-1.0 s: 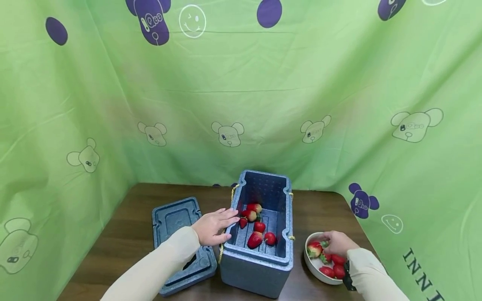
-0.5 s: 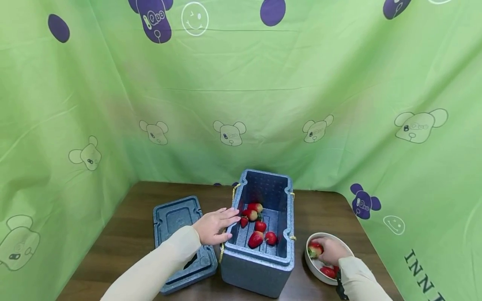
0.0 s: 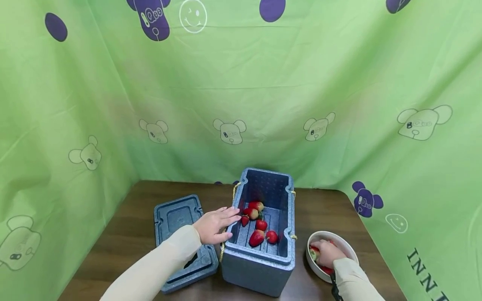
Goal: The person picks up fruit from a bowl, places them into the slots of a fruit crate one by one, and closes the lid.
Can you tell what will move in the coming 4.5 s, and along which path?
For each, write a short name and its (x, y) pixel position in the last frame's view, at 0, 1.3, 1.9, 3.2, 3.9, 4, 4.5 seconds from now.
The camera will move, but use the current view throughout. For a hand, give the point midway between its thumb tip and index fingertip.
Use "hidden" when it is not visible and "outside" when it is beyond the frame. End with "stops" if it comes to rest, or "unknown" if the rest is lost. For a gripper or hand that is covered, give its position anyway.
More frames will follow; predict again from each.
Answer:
large strawberry with yellowish top: (314, 253) (315, 246) (321, 230) (301, 180) (282, 175) (281, 175) (277, 176)
right hand: (328, 254) (328, 250) (334, 234) (307, 181) (291, 176) (289, 176) (284, 177)

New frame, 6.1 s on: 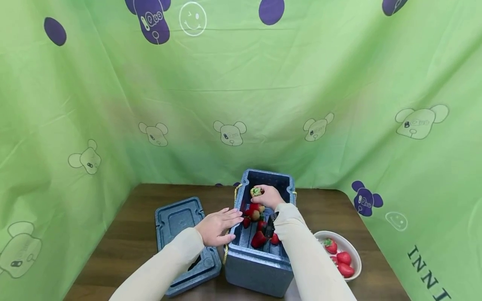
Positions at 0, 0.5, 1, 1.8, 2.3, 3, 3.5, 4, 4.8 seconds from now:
large strawberry with yellowish top: (257, 192) (257, 194) (253, 212) (246, 241) stops
red strawberry with long green stem: (331, 247) (331, 247) (331, 247) (331, 247) (331, 247) (331, 247) (320, 247) (321, 249) (322, 251)
right hand: (267, 195) (268, 198) (268, 196) (314, 189) (350, 216) (348, 246) (337, 247) unknown

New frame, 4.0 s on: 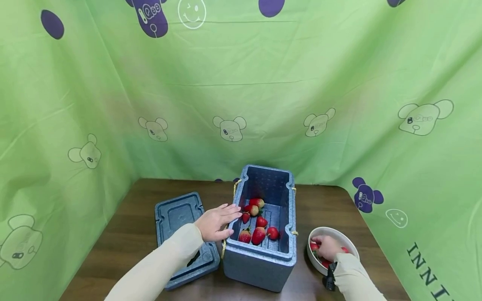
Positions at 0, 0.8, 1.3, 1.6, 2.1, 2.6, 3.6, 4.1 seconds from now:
red strawberry with long green stem: (320, 245) (320, 247) (328, 235) (333, 221) (325, 198) (312, 182) (272, 171) (268, 173)

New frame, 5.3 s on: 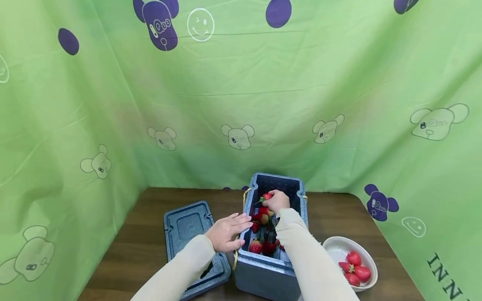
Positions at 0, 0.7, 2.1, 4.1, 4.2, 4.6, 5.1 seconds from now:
red strawberry with long green stem: (267, 198) hidden (287, 220) stops
plump red strawberry: (352, 279) (352, 279) (352, 279) (331, 260) (331, 260) (331, 257) (334, 246)
small red strawberry with green leaves: (346, 267) (346, 267) (346, 267) (329, 251) hidden hidden hidden
right hand: (280, 199) (277, 193) (370, 245) (341, 262) unknown

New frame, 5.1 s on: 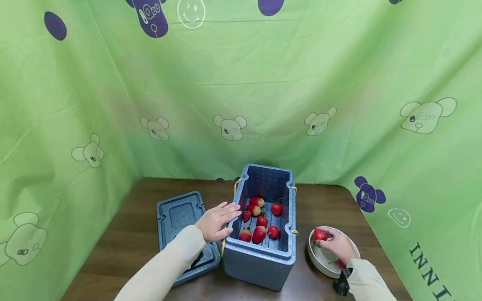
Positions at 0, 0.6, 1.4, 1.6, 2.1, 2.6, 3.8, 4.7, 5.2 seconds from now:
plump red strawberry: (321, 235) (315, 206) (301, 179) (298, 175) (278, 168) (263, 172) (259, 188) (258, 188) (251, 224)
right hand: (331, 237) (325, 206) (312, 179) (310, 175) (290, 168) (275, 172) (271, 190) (270, 188) (297, 171)

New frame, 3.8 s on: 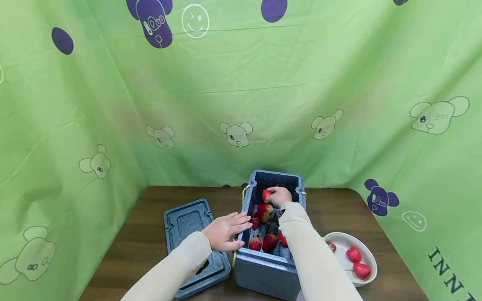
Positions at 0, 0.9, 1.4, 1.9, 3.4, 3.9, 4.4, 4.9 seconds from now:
plump red strawberry: (267, 195) (267, 195) (261, 231) stops
right hand: (280, 196) (278, 194) (306, 176) unknown

